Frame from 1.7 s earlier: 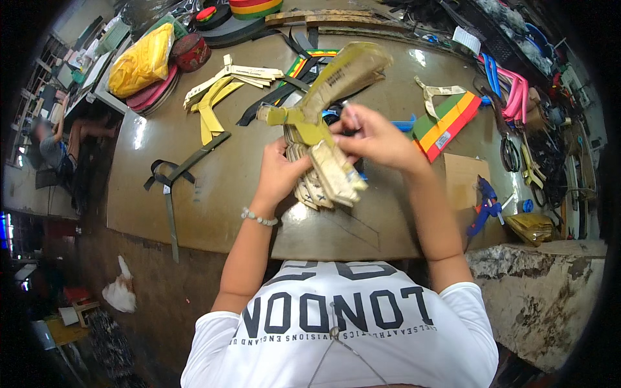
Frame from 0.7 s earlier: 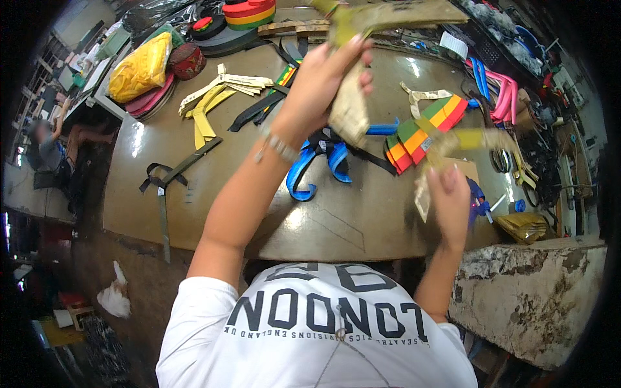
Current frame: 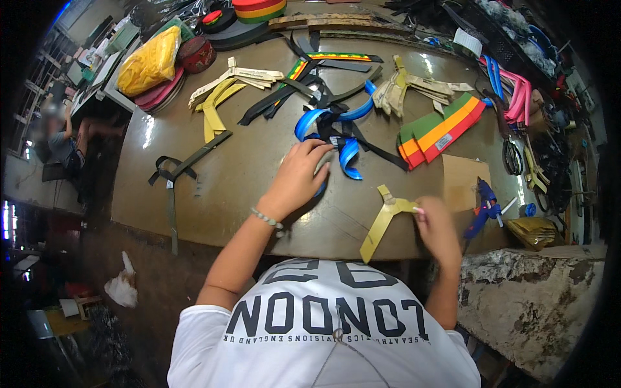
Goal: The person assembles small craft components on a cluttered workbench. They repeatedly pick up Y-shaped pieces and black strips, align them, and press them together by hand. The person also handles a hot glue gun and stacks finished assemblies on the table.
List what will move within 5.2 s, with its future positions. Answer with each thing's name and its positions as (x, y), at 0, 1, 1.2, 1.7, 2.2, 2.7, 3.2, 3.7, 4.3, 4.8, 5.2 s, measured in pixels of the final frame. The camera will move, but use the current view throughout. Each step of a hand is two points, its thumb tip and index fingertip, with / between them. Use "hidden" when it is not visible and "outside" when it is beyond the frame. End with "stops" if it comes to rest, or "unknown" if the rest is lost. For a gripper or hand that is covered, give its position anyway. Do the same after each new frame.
yellow Y-shaped template: (393, 207) (440, 79) (363, 123) (320, 146) (318, 174) (314, 178) (314, 182) (316, 181) (319, 169) (321, 177) (318, 187)
blue Y-shaped strap with black tail: (338, 147) (300, 173) (296, 173) (320, 170) (317, 184) (332, 182) (300, 178) (283, 188) (319, 164) (323, 174) (311, 175)
blue Y-shaped strap with black tail: (335, 115) (423, 103) stops
olive Y-shaped strap with black loop: (320, 100) (320, 100) (320, 100) (320, 100) (320, 100) (320, 100) (320, 100) (320, 100) (287, 133) (301, 135) (301, 135)
pink and white marking pen: (419, 210) hidden hidden (330, 189) (386, 179) (346, 235) (331, 198) (334, 195) (313, 131) (376, 142) (329, 196)
left hand: (326, 165)/(330, 150) (290, 193)/(295, 178) (286, 181)/(287, 166) (304, 157)/(315, 165) (307, 177)/(298, 177) (307, 183)/(300, 180) (297, 201)/(303, 185) (308, 201)/(309, 182) (314, 187)/(309, 162) (308, 192)/(314, 168) (304, 194)/(312, 178)
right hand: (419, 212)/(420, 202) (459, 94)/(463, 101) (358, 147)/(350, 159) (326, 193)/(339, 184) (379, 184)/(388, 178) (335, 225)/(330, 214) (332, 201)/(329, 187) (332, 197)/(324, 179) (313, 133)/(318, 139) (374, 142)/(386, 142) (331, 199)/(333, 190)

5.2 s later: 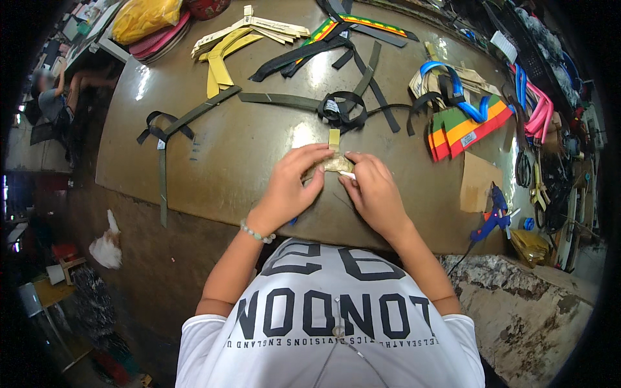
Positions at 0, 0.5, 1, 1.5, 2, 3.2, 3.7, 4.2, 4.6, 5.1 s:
yellow Y-shaped template: (337, 163) (339, 161) (333, 158) (328, 155) (333, 155) (341, 158) (346, 163) (347, 165) (349, 165) (304, 161)
blue Y-shaped strap with black tail: (336, 151) (314, 148) (313, 149) (312, 148) (273, 186) (374, 201) (357, 166) (291, 157) stops
olive Y-shaped strap with black loop: (337, 108) (331, 89) (329, 95) stops
pink and white marking pen: (347, 175) (361, 178) (351, 171) (344, 168) (341, 177) (344, 121) (378, 180) (382, 187) (379, 193) (343, 136)
left hand: (320, 170)/(332, 153) (331, 119)/(343, 108) (311, 177)/(310, 165) (306, 170)/(310, 158) (317, 175)/(320, 160) (327, 158)/(329, 138) (356, 173)/(329, 133) (364, 184)/(328, 132) (366, 184)/(326, 132) (363, 188)/(332, 133)
right hand: (349, 178)/(353, 169) (356, 185)/(360, 173) (351, 177)/(355, 166) (341, 173)/(347, 160) (341, 184)/(343, 162) (358, 135)/(341, 121) (381, 190)/(381, 179) (384, 198)/(386, 184) (377, 208)/(382, 193) (350, 138)/(349, 133)

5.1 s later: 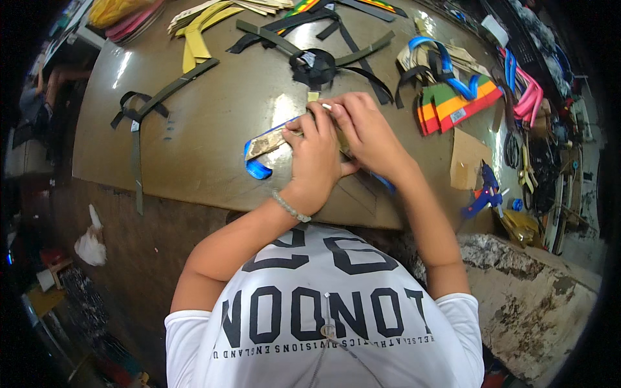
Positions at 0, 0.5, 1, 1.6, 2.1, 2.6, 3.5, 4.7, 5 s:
yellow Y-shaped template: (286, 135) (303, 126) (303, 125) (304, 125) (304, 125) (300, 130) (325, 115) (425, 112) (415, 111)
blue Y-shaped strap with black tail: (277, 128) (285, 124) (287, 124) (240, 163) (240, 162) (252, 157) (258, 157) (320, 131) (319, 123)
pink and white marking pen: (328, 107) (311, 107) (312, 106) (312, 109) (312, 109) (267, 137) (253, 155) hidden hidden
left hand: (349, 163)/(316, 105) (254, 170)/(266, 143) (263, 158)/(267, 146) (269, 164)/(268, 139) (275, 165)/(274, 140) (307, 172)/(290, 139) (324, 179)/(311, 146) (315, 144)/(305, 125) (307, 116)/(300, 106)
right hand: (335, 108)/(335, 104) (318, 112)/(321, 107) (320, 112)/(324, 107) (319, 113)/(321, 106) (321, 112)/(324, 107) (273, 143)/(269, 133) (257, 156)/(264, 155) (424, 132)/(425, 137) (418, 133)/(416, 137)

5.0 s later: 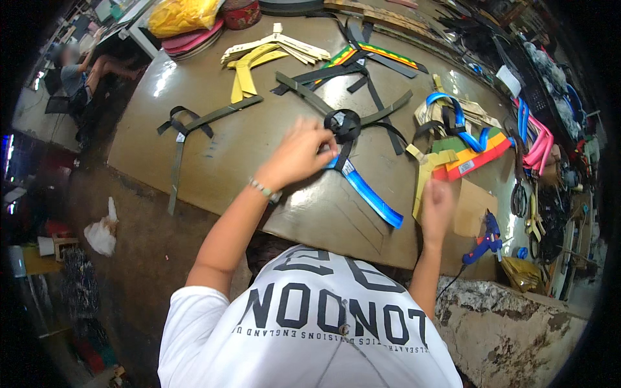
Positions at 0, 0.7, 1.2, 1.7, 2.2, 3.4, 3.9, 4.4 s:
yellow Y-shaped template: (427, 162) (425, 165) (423, 165) (414, 167) (404, 172) (376, 217) (408, 223) (331, 209)
blue Y-shaped strap with black tail: (342, 166) (371, 140) (360, 165) (195, 133) stops
blue Y-shaped strap with black tail: (459, 126) (459, 126) (459, 126) (459, 126) (460, 128) (336, 194) (361, 87) (352, 163)
olive Y-shaped strap with black loop: (342, 123) (350, 123) (372, 145) (187, 124) (182, 120) stops
pink and white marking pen: hidden (432, 197) (433, 197) (423, 200) (414, 201) (385, 223) (430, 229) (375, 210)
left hand: (332, 158)/(327, 150) (350, 149)/(334, 114) (354, 170)/(343, 159) (172, 130)/(169, 144) (430, 112)/(446, 105) (311, 184)/(334, 164) (331, 103)/(343, 83) (330, 180)/(345, 170)
right hand: (428, 183)/(427, 186) (424, 185)/(424, 188) (425, 184)/(425, 188) (416, 187)/(417, 191) (407, 189)/(415, 201) (382, 225)/(389, 214) (416, 238)/(426, 229) (349, 226)/(381, 221)

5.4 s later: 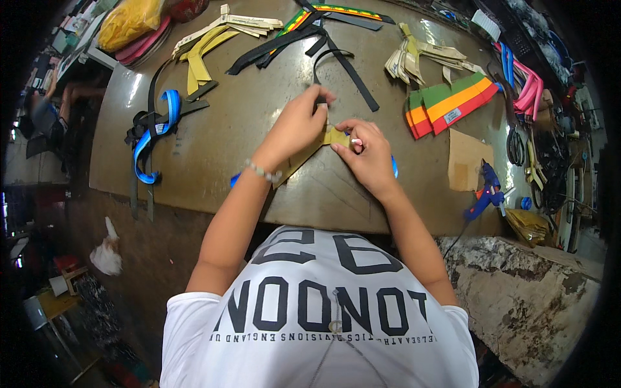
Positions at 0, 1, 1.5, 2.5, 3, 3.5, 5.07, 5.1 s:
yellow Y-shaped template: (333, 137) (319, 143) (333, 149) (310, 147) (308, 146) (311, 142) (363, 128) (371, 126)
blue Y-shaped strap with black tail: (322, 124) (282, 153) (286, 152) (290, 153) (288, 152) (297, 143) (320, 145) (322, 142)
pink and white marking pen: (357, 143) (341, 165) (384, 174) (324, 110) (330, 102) (312, 122) hidden hidden
left hand: (323, 105)/(326, 97) (314, 170)/(312, 159) (350, 162)/(322, 126) (361, 172)/(324, 132) (362, 171)/(323, 135) (277, 175)/(284, 159) (312, 151)/(307, 131) (313, 149)/(309, 130)
right hand: (336, 147)/(350, 142) (336, 162)/(340, 158) (379, 171)/(382, 176) (332, 115)/(326, 109) (338, 110)/(332, 101) (319, 128)/(319, 122) (383, 151)/(385, 139) (399, 149)/(401, 138)

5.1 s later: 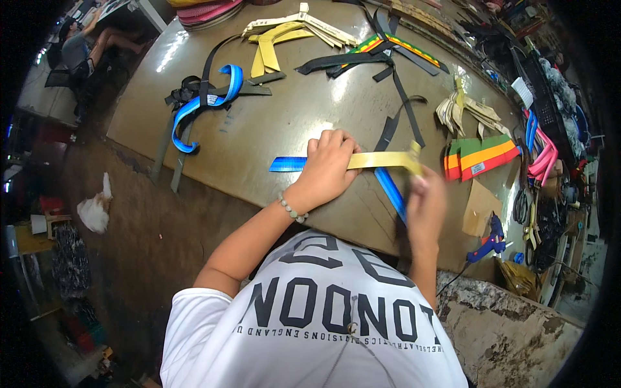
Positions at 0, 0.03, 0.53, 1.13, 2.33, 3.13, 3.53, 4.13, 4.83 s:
yellow Y-shaped template: (406, 160) (412, 160) (442, 189) (456, 171) (492, 135) (488, 174) (403, 193) (386, 213) (367, 150)
blue Y-shaped strap with black tail: (364, 165) (367, 162) (217, 71) (200, 100) stops
rasta-striped black Y-shaped strap: (384, 39) (384, 39) (384, 39) (384, 39) (384, 39) (385, 36) (384, 13) (389, 124) (354, 141)
pink and white marking pen: hidden hidden hidden (457, 192) (511, 132) (455, 182) (416, 211) (398, 224) (374, 164)
left hand: (357, 168)/(358, 149) (359, 166)/(361, 149) (183, 77)/(183, 73) (383, 369)/(513, 287) (414, 294)/(449, 265) (388, 24)/(388, 21) (390, 13)/(384, 16) (406, 111)/(401, 107) (346, 167)/(349, 151)
right hand: (417, 185)/(422, 174) (431, 187)/(435, 177) (437, 195)/(439, 209) (448, 182)/(448, 198) (502, 131)/(509, 139) (498, 195)/(499, 202) (415, 209)/(422, 212) (397, 224)/(404, 218) (374, 168)/(380, 160)

